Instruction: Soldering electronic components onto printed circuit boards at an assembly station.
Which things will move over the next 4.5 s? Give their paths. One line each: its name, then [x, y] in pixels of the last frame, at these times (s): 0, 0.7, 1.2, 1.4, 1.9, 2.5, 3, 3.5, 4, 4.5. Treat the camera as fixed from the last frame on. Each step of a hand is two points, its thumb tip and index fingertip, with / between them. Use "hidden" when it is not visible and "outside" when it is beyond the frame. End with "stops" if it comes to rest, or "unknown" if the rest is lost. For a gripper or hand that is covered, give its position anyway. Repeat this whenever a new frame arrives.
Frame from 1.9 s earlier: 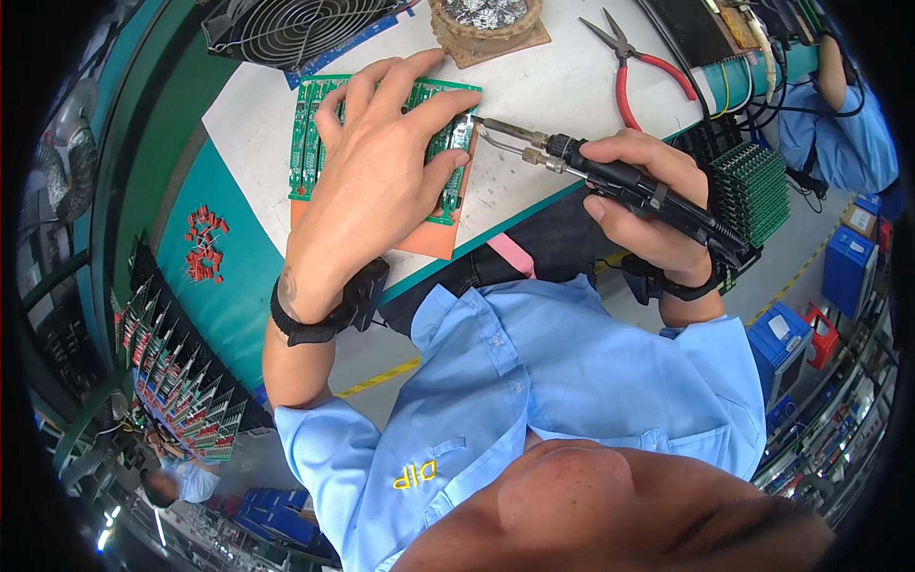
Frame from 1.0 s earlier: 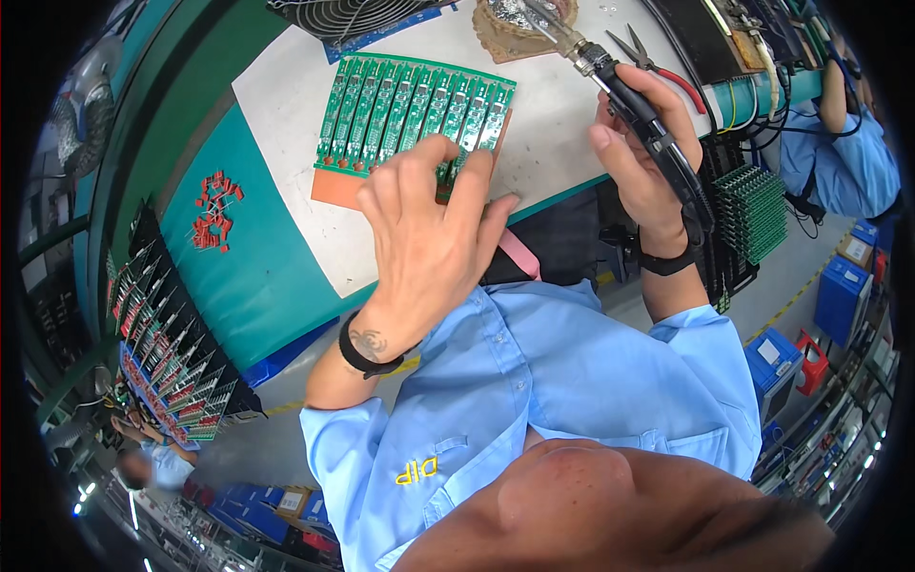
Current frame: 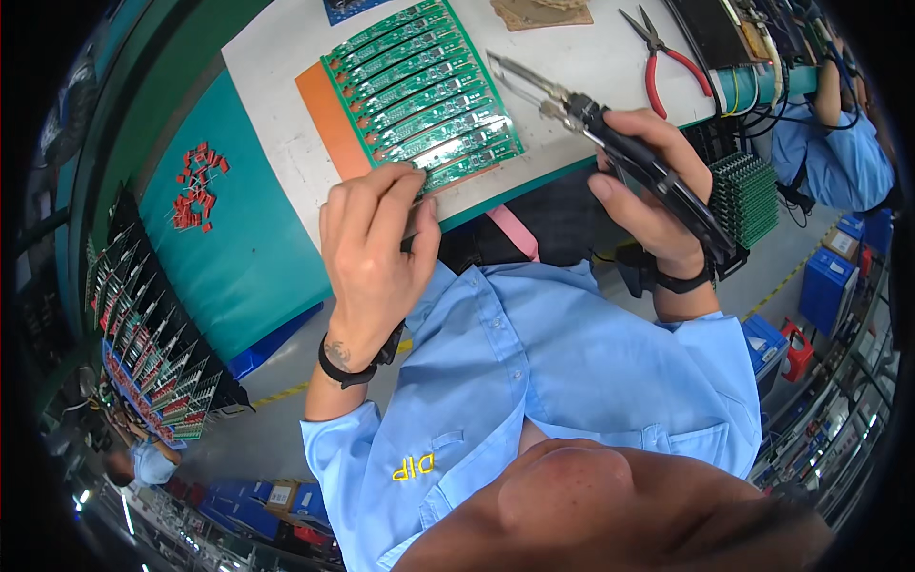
black soldering iron: [629, 154] [638, 201] [631, 198] [629, 196] [638, 186] [624, 169] [626, 167] [619, 146] [616, 144] [660, 66]
orange and metal backing plate: [329, 122] [318, 94] stops
left hand: [421, 202]/[418, 174] [417, 192]/[409, 135] [417, 191]/[411, 140] unknown
right hand: [595, 185]/[608, 116] [609, 230]/[606, 174] [599, 224]/[592, 168] [599, 222]/[590, 168] [609, 220]/[602, 159] [598, 198]/[585, 144] [593, 199]/[589, 143] [592, 179]/[586, 123] [590, 176]/[585, 120] [627, 91]/[647, 40]

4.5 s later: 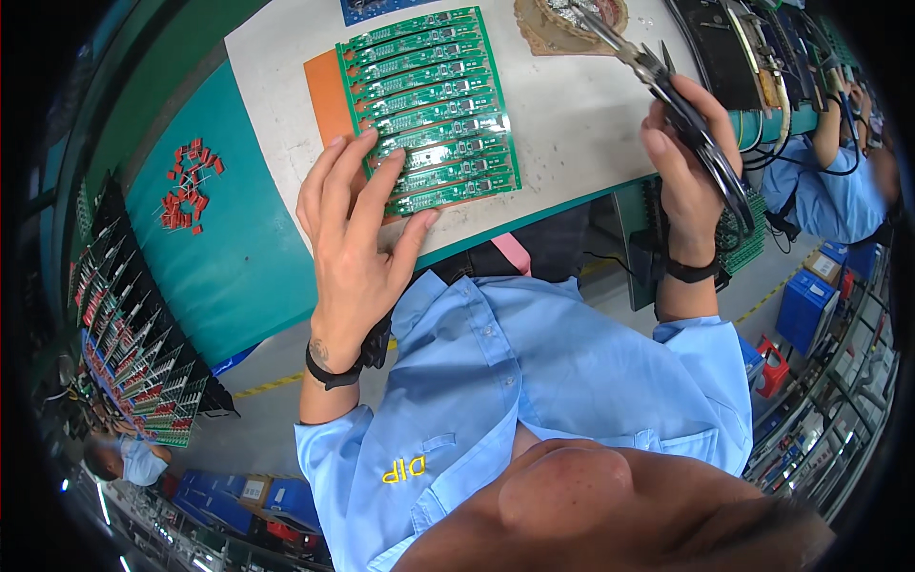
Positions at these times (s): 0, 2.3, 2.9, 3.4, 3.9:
black soldering iron: [678, 109] [625, 140] [661, 129] [656, 133] [630, 188]
green circuit board panel: [432, 112] [430, 114] [429, 111] [433, 114] [426, 146]
orange and metal backing plate: [326, 97] [327, 98] [327, 98] [354, 199] [349, 220]
left hand: [423, 213]/[402, 156] [427, 216]/[401, 165] [365, 152]/[333, 81] [391, 84]/[382, 29] [378, 124]/[357, 52]
right hand: [643, 131]/[667, 80] [595, 171]/[591, 114] [637, 160]/[645, 95] [617, 152]/[645, 90] [597, 214]/[596, 156]

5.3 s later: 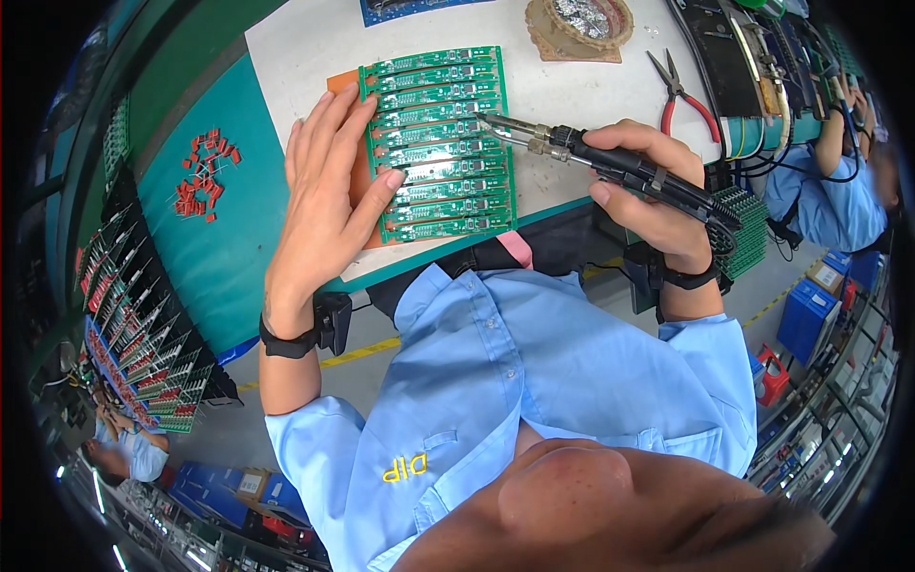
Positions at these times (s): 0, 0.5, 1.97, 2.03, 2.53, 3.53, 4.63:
black soldering iron: [623, 167] [626, 151] [624, 131] [624, 130] [630, 131] [622, 119] [678, 101]
right hand: [599, 190]/[591, 140] [594, 173]/[589, 123] [592, 156]/[584, 103] [593, 155]/[585, 102] [602, 155]/[599, 101] [586, 140]/[585, 88] [642, 124]/[664, 78]

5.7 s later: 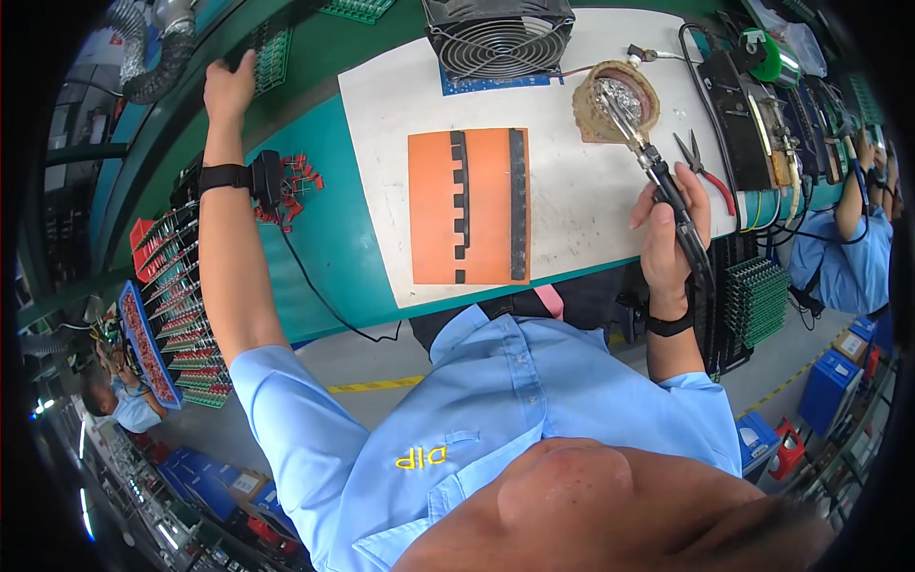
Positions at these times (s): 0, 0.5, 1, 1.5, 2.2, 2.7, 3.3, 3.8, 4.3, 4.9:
black soldering iron: [662, 179] [664, 131] [642, 137] stops
green circuit board panel: [270, 60] [274, 57] [260, 59] [551, 270] [740, 378] [758, 337] [762, 326] [760, 330] hidden hidden
left hand: [249, 46]/[225, 59] [276, 63]/[264, 78] [235, 62]/[242, 61] [428, 295]/[405, 230] [501, 278]/[486, 257] [436, 247]/[418, 234] [449, 249]/[431, 236] [445, 247]/[426, 235] [479, 278]/[454, 265] [246, 389]/[244, 390]
right hand: [654, 204]/[671, 165] [702, 177]/[675, 136] [650, 184]/[598, 163] [542, 355]/[561, 256] [741, 380]/[745, 386] [751, 336]/[753, 341] [766, 334]/[764, 326] [768, 339]/[763, 332] [777, 352]/[782, 344] [588, 224]/[587, 193]

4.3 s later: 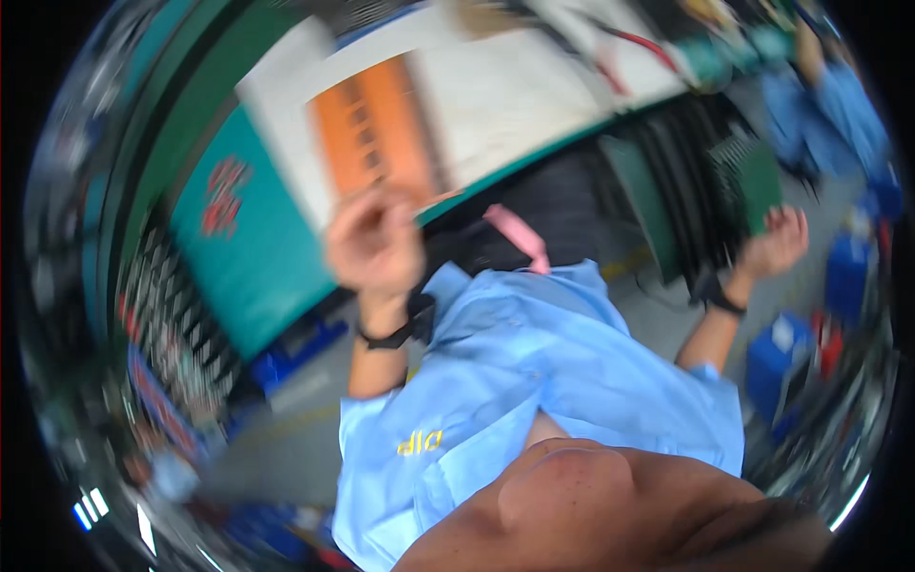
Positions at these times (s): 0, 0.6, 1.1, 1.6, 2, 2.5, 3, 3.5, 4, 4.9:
orange and metal backing plate: [377, 136] [377, 136] [377, 136] [380, 134] [430, 134] [599, 24] [420, 125] [430, 117] [431, 119] [393, 103]
green circuit board panel with red capacitors: hidden [205, 411] [220, 397] [248, 445] [277, 341] [314, 177] [337, 196] [342, 194] [343, 198] [354, 145]
left hand: [402, 203]/[367, 194] [229, 394]/[229, 397] [191, 416]/[207, 422] [228, 476]/[229, 459] [255, 391]/[261, 371] [291, 217]/[316, 229] [341, 206]/[359, 226] [347, 205]/[367, 219] [349, 206]/[366, 224] [361, 186]/[349, 194]
right hand: [786, 221]/[789, 212] [496, 110]/[483, 80] [470, 130]/[457, 101] [351, 213]/[327, 168] [455, 204]/[399, 177] [620, 87]/[612, 26] [426, 148]/[426, 58] [431, 146]/[433, 67] [432, 146]/[433, 67] [430, 118]/[432, 43]

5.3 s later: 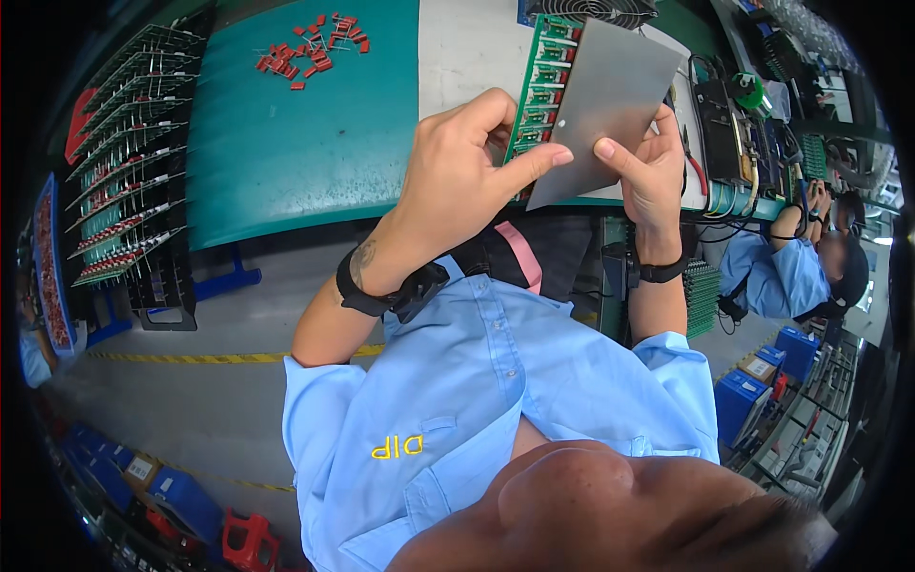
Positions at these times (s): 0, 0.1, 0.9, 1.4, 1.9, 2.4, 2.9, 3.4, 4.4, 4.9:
black soldering iron: [671, 111] [671, 111] [671, 111] [671, 111] [671, 111] [697, 150] [671, 157] [662, 167] stops
orange and metal backing plate: [603, 109] [610, 110] [542, 220] [520, 219] [528, 182] [544, 177] stops
green circuit board panel with red capacitors: [545, 93] [549, 91] [545, 147] [536, 147] [526, 121] [539, 116] [532, 117] [530, 114] [528, 115] [535, 112]
left hand: [560, 160]/[522, 141] [558, 160]/[517, 139] [509, 68]/[510, 90] [512, 107]/[511, 95] [495, 131]/[512, 70] [522, 118]/[545, 53] [564, 116]/[570, 76] [564, 116]/[569, 78] [565, 118]/[569, 79] [566, 113]/[574, 72]
right hand: [601, 140]/[628, 92] [605, 141]/[630, 93] [568, 185]/[580, 176] [535, 237]/[550, 193] [631, 162]/[627, 127] [698, 168]/[694, 141] [669, 177]/[672, 151] [637, 187]/[646, 159] [646, 182]/[658, 153] [640, 189]/[656, 160]

